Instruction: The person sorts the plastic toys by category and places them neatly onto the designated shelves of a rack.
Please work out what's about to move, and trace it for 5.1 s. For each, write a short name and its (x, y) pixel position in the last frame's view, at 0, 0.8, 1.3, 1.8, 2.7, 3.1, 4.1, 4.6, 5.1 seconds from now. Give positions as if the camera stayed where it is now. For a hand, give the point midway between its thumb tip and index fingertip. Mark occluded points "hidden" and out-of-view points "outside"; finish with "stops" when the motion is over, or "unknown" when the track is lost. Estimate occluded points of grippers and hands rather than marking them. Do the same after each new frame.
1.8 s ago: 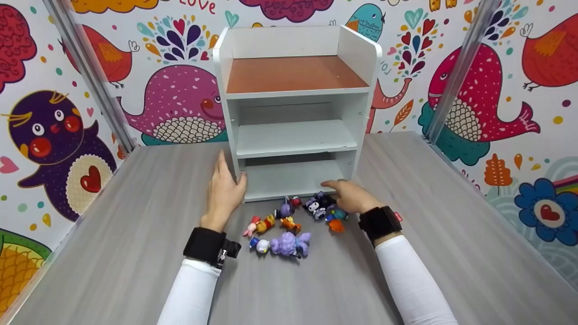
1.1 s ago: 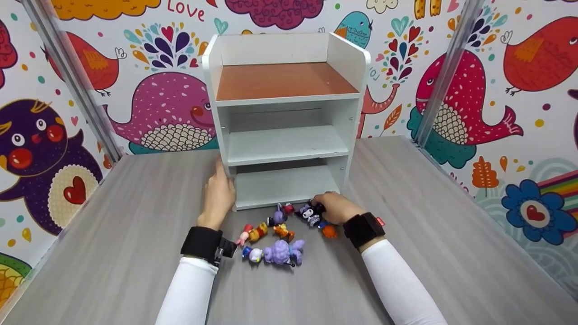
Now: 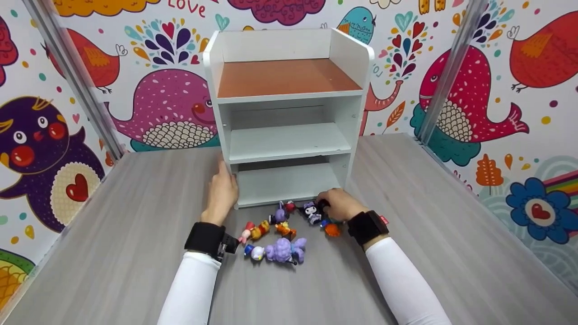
black-eared Kuromi figurine with purple striped bow: (322, 206) (336, 149) (352, 71) (347, 65) (343, 73) stops
right hand: (320, 209) (332, 155) (350, 69) (344, 60) (340, 66) (339, 65) (349, 84) (305, 183) (306, 209)

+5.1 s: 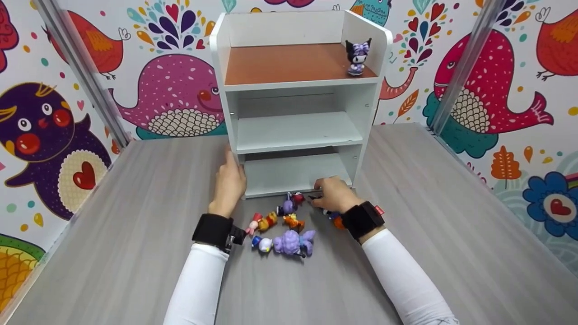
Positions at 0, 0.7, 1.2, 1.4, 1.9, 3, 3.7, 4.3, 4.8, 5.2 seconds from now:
black-eared Kuromi figurine with purple striped bow: (319, 204) (318, 205) (318, 187) (319, 177) (326, 169) (338, 47) (331, 54) (325, 60) stops
right hand: (314, 201) (315, 209) (315, 194) (315, 184) (320, 170) (332, 41) (323, 51) (317, 59) stops

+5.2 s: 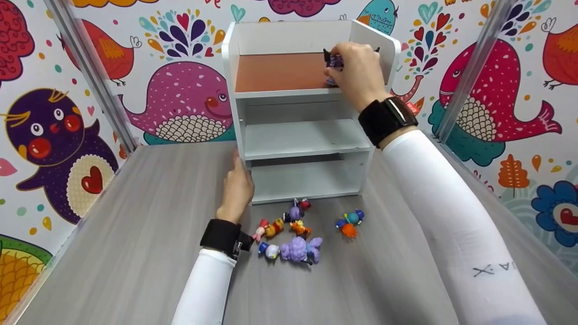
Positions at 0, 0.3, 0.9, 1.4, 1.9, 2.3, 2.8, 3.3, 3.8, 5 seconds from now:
right hand: (327, 66) (327, 67) (336, 58) (336, 145) (318, 179) (304, 200) (301, 211) (298, 217) stops

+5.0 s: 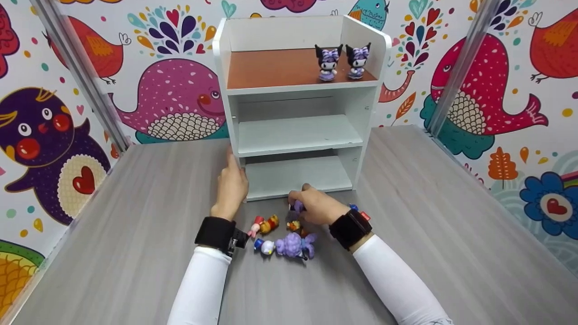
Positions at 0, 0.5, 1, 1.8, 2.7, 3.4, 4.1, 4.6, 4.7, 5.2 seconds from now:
small purple-eared Kuromi figurine: (296, 209) (298, 201) (297, 195) (296, 148) (299, 71) (297, 71) (295, 69) (300, 70) stops
right hand: (296, 215) (297, 212) (295, 203) (289, 152) (294, 76) (298, 77) (297, 72) (298, 72) (299, 73) (313, 105)

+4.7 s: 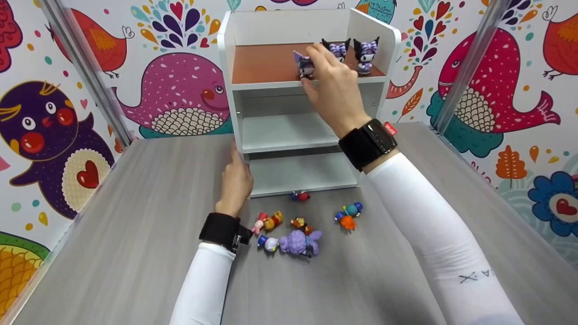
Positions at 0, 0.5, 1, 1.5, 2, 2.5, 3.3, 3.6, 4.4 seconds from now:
large fluffy lavender Kuromi figurine: (300, 243) (300, 243) (300, 243) (300, 243) (296, 243) (295, 243) (291, 236) (288, 231) (288, 216)
right hand: (305, 68) (319, 101) (324, 169) (299, 218) (296, 249) (299, 249) (296, 241) (292, 235) (284, 223)

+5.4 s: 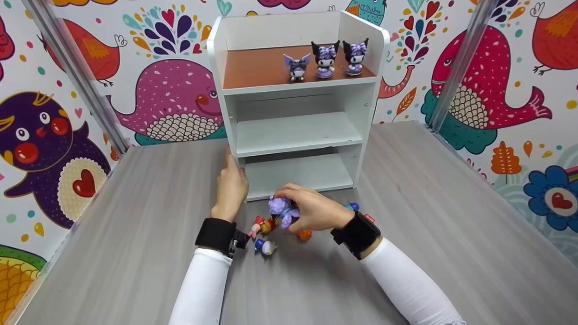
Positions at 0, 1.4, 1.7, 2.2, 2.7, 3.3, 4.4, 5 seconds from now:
large fluffy lavender Kuromi figurine: (284, 210) (285, 197) (285, 195) (288, 192) (289, 187) (290, 186) (281, 105) (262, 74)
right hand: (279, 219) (276, 201) (276, 192) (282, 192) (284, 193) (284, 190) (275, 104) (257, 72)

